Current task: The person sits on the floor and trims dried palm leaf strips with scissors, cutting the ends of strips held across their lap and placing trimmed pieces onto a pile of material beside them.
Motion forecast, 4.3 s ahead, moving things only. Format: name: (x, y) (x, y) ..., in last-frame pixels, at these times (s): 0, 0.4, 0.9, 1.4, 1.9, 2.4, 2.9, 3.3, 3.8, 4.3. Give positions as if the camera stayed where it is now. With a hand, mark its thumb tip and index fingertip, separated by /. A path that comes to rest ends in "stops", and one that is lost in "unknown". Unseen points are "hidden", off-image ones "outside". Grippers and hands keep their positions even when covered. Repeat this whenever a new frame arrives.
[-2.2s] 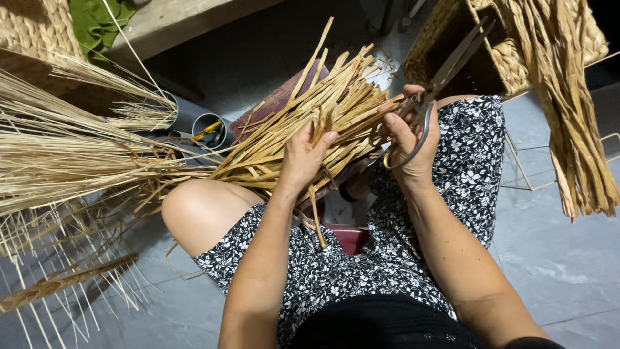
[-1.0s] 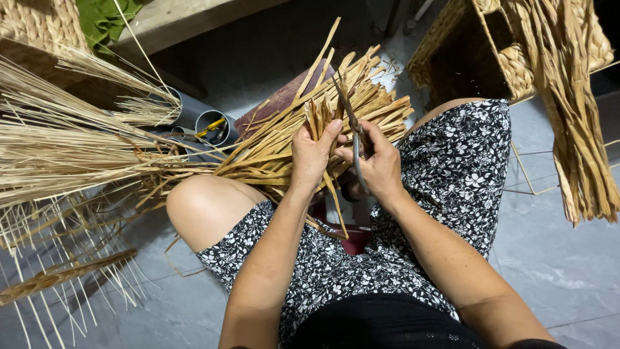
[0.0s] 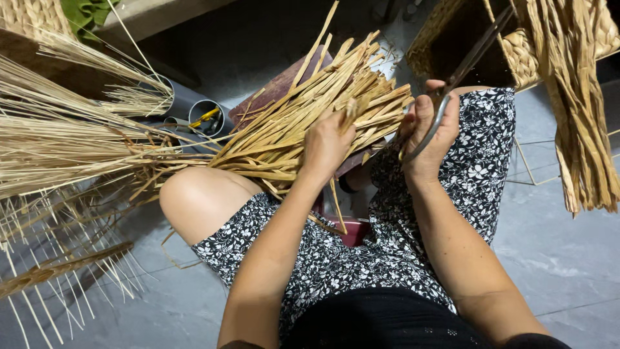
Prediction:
metal scissors: (446, 91) (442, 93) (428, 89) (392, 113) (358, 119) (358, 120) (362, 119) (380, 110) stops
small bunch of dried palm strips: (341, 124) (342, 123) (330, 127) (321, 118) (319, 117) (323, 118) (326, 117) (291, 89) (280, 88) (286, 92)
left hand: (355, 127)/(348, 120) (355, 130)/(346, 123) (350, 135)/(342, 128) (340, 113)/(336, 116) (337, 109)/(328, 113) (343, 113)/(334, 104) (346, 113)/(342, 108) (308, 81)/(311, 88) (289, 75)/(288, 78) (291, 87)/(284, 85)
right hand: (422, 96)/(428, 88) (420, 97)/(425, 87) (387, 107)/(408, 83) (366, 118)/(381, 93) (334, 139)/(360, 107) (337, 141)/(357, 111) (343, 134)/(356, 116) (362, 120)/(367, 111) (363, 120)/(364, 115) (360, 119)/(360, 116)

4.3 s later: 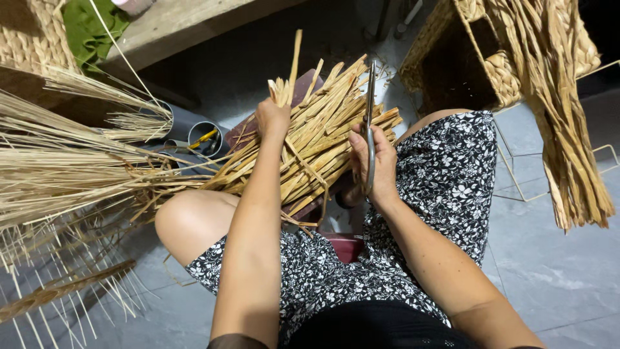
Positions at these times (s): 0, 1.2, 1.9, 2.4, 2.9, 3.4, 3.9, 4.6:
metal scissors: (368, 126) (361, 126) (341, 141) (339, 140) (348, 136) (370, 126) (368, 126) (396, 110)
small bunch of dried palm strips: (282, 109) (296, 133) (298, 134) (298, 134) (299, 131) (284, 108) (275, 113) (296, 145)
left hand: (287, 104)/(280, 101) (319, 131)/(319, 121) (320, 129)/(313, 118) (322, 130)/(316, 120) (316, 128)/(315, 121) (292, 107)/(291, 107) (283, 113)/(274, 113) (307, 155)/(304, 154)
right hand: (352, 136)/(353, 132) (336, 149)/(344, 127) (328, 165)/(340, 132) (326, 165)/(336, 138) (334, 156)/(342, 140) (356, 136)/(355, 129) (354, 136)/(353, 128) (367, 122)/(378, 106)

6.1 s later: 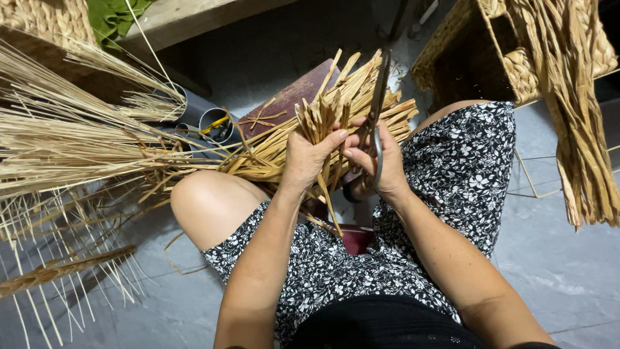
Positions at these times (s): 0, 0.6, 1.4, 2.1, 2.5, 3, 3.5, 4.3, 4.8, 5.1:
metal scissors: (372, 123) (364, 132) (349, 139) (367, 123) (367, 107) (388, 72) (410, 74) (449, 77) (461, 89) (421, 95)
small bunch of dried palm strips: (318, 131) (311, 126) (313, 128) (315, 119) (318, 87) (349, 129) (396, 99) (381, 129) (350, 140) (300, 147)
left hand: (341, 133)/(338, 125) (336, 127)/(335, 122) (337, 127)/(334, 124) (336, 114)/(342, 110) (331, 80)/(327, 59) (439, 108)/(441, 97) (455, 113)/(455, 38) (273, 109)/(294, 117) (224, 126)/(245, 119) (209, 101)/(239, 89)
right hand: (347, 150)/(355, 122) (344, 148)/(353, 125) (332, 162)/(342, 136) (341, 151)/(352, 120) (340, 149)/(353, 106) (367, 128)/(356, 93) (409, 69)/(382, 52) (403, 125)/(413, 88) (427, 120)/(434, 89) (398, 132)/(400, 118)

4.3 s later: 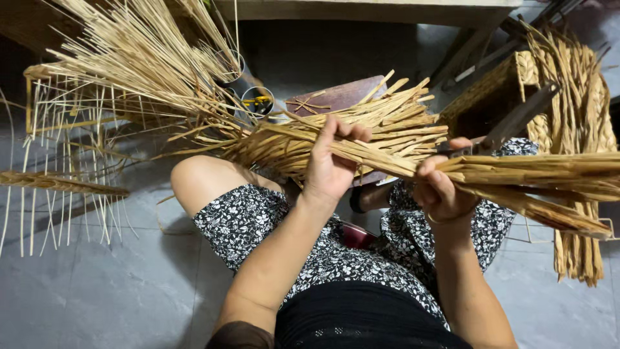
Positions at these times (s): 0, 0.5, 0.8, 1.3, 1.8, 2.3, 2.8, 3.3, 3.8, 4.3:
metal scissors: (489, 143) (491, 157) (451, 153) (517, 176) (373, 191) (370, 191) (364, 195) (382, 201) (387, 193) (395, 199)
small bunch of dried palm strips: (417, 169) (387, 169) (336, 162) (259, 145) (304, 147) (303, 147) (309, 150) (309, 154) (321, 162) (309, 161)
left hand: (327, 121)/(341, 134) (291, 120)/(309, 120) (286, 95)/(310, 94) (278, 134)/(291, 137) (321, 155)/(332, 164) (325, 160)/(332, 167) (331, 164)/(336, 170) (327, 166)/(332, 172) (329, 180)/(336, 185) (311, 177)/(328, 183)
right hand: (437, 171)/(454, 143) (454, 175)/(466, 151) (422, 178)/(425, 167) (494, 180)/(497, 165) (363, 226)/(372, 180) (357, 224)/(365, 183) (353, 226)/(362, 187) (363, 223)/(370, 189) (371, 224)/(380, 184) (377, 220)/(384, 193)

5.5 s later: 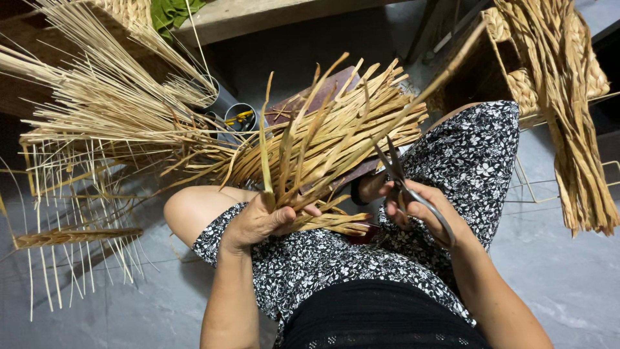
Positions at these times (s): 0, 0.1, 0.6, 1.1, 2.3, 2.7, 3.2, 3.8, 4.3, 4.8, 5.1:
metal scissors: (404, 187) (398, 188) (405, 185) (449, 173) (397, 197) (391, 196) (409, 187) (399, 187) (416, 186) (399, 193) (429, 176)
small bunch of dried palm strips: (291, 189) (292, 193) (300, 194) (301, 194) (314, 200) (315, 199) (309, 199) (312, 202) (311, 197) (324, 199) (329, 204)
left hand: (293, 213)/(313, 192) (295, 218)/(315, 200) (301, 219)/(319, 219) (301, 219)/(315, 222) (321, 218)/(324, 212) (322, 218)/(323, 214) (314, 216)/(317, 218) (319, 220)/(325, 215) (319, 212)/(309, 219) (330, 213)/(310, 214) (333, 217)/(330, 210)
right hand: (410, 208)/(386, 192) (407, 208)/(379, 190) (402, 203)/(390, 195) (442, 195)/(425, 164) (387, 223)/(385, 200) (381, 221)/(378, 199) (397, 214)/(395, 194) (389, 210)/(386, 191) (402, 211)/(401, 189) (388, 222)/(392, 192) (413, 197)/(411, 175)

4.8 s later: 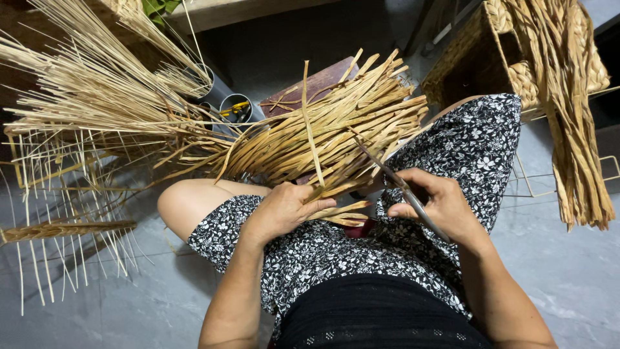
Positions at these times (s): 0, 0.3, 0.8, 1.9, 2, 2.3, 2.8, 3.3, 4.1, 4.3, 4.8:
metal scissors: (401, 184) (431, 168) (401, 164) (347, 114) (347, 117) (365, 126) stops
small bunch of dried palm strips: (325, 191) (330, 195) (347, 220) (167, 138) (165, 131) (198, 136) (314, 107) (608, 149) (580, 119) (582, 113) (584, 96)
left hand: (331, 204)/(311, 206) (334, 208)/(331, 201) (346, 237)/(338, 223) (184, 122)/(215, 125) (178, 117)/(212, 120) (167, 96)/(205, 104) (180, 28)/(192, 36) unknown
right hand: (389, 213)/(393, 183) (414, 188)/(412, 166) (396, 190)/(383, 158) (350, 138)/(356, 107) (344, 142)/(350, 109) (286, 230)/(272, 165) (434, 210)/(425, 190) (583, 170)/(594, 167) (582, 156)/(602, 150) (582, 154)/(594, 155) (615, 115)/outside

